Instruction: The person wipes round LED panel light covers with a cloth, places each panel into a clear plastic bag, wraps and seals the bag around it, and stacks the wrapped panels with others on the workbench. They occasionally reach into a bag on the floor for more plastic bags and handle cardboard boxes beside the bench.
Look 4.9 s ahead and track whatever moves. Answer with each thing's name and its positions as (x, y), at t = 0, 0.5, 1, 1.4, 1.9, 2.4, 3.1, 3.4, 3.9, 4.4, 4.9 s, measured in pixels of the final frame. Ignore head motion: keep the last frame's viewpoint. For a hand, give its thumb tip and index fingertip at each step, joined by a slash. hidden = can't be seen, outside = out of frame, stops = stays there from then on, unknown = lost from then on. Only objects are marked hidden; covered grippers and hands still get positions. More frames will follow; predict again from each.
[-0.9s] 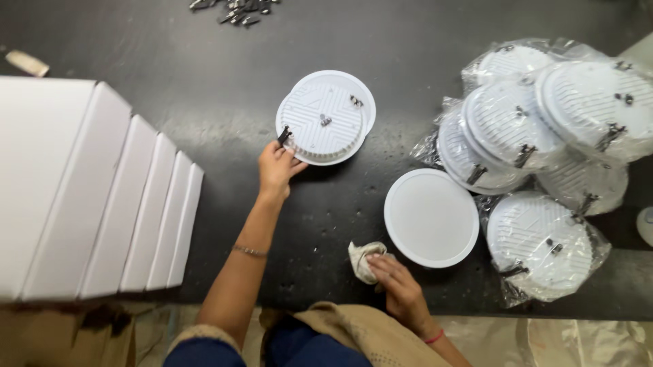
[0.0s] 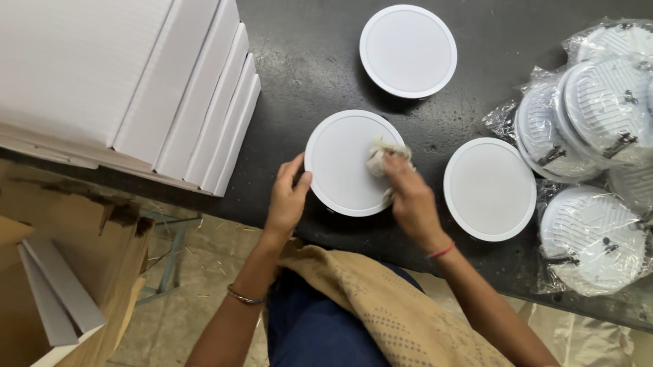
round white LED panel: (354, 163) (352, 161) (353, 161) (369, 176) stops
off-white wiping cloth: (387, 159) (391, 132) (389, 150) (399, 145) (374, 69) (444, 66) (539, 266) outside outside stops
white woven sack: hidden hidden hidden hidden hidden hidden (490, 326) (490, 326) (504, 332) outside outside
left hand: (307, 173)/(303, 153) (310, 176)/(307, 152) (314, 176)/(308, 151) (324, 163)/(325, 146) (356, 55)/(369, 58) (370, 70)/(364, 44) (375, 72)/(370, 42) (422, 160)/(423, 134) (529, 355)/(530, 339) outside outside
right hand: (401, 188)/(383, 159) (392, 165)/(380, 132) (393, 177)/(381, 148) (416, 176)/(398, 156) (382, 82)/(367, 60) (437, 87)/(440, 57) (559, 279)/(556, 258) outside (502, 360)/(487, 363) outside (475, 365)/(479, 355)

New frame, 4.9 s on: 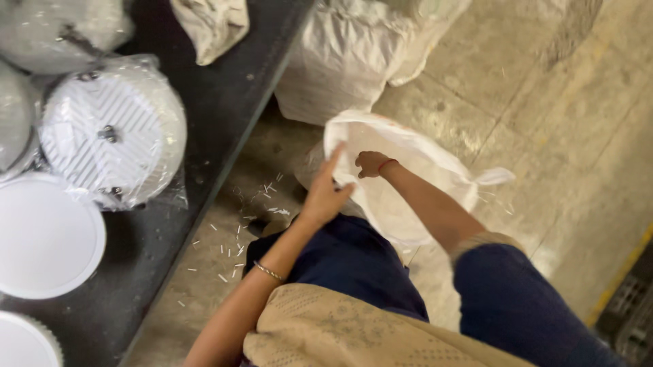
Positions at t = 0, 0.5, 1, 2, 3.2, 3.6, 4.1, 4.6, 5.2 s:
round white LED panel: (15, 347) (15, 347) (15, 347) (15, 347) (15, 347) (15, 347) (15, 347) (15, 347) outside
clear plastic bag: hidden (254, 102) hidden hidden outside outside outside outside outside
white woven sack: (393, 178) (348, 155) (348, 155) hidden hidden hidden hidden hidden hidden
left hand: (351, 188)/(337, 142) (295, 123)/(272, 91) (52, 253)/(76, 220) outside outside outside outside outside outside
right hand: (354, 181)/(352, 167) (364, 154)/(352, 138) (240, 196)/(216, 179) outside outside outside outside (51, 300)/(5, 340) outside

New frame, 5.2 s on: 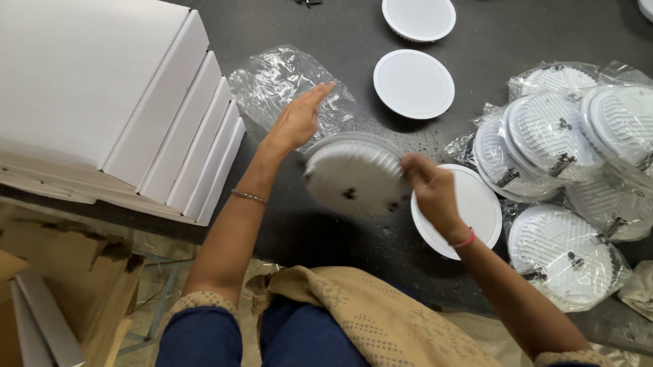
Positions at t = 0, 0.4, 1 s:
round white LED panel: (356, 176) (373, 173) (355, 167)
left hand: (314, 105)/(332, 82) (347, 137)/(354, 119) (341, 145)/(345, 129)
right hand: (404, 169)/(397, 168) (424, 169)/(411, 172) (395, 180)/(382, 178)

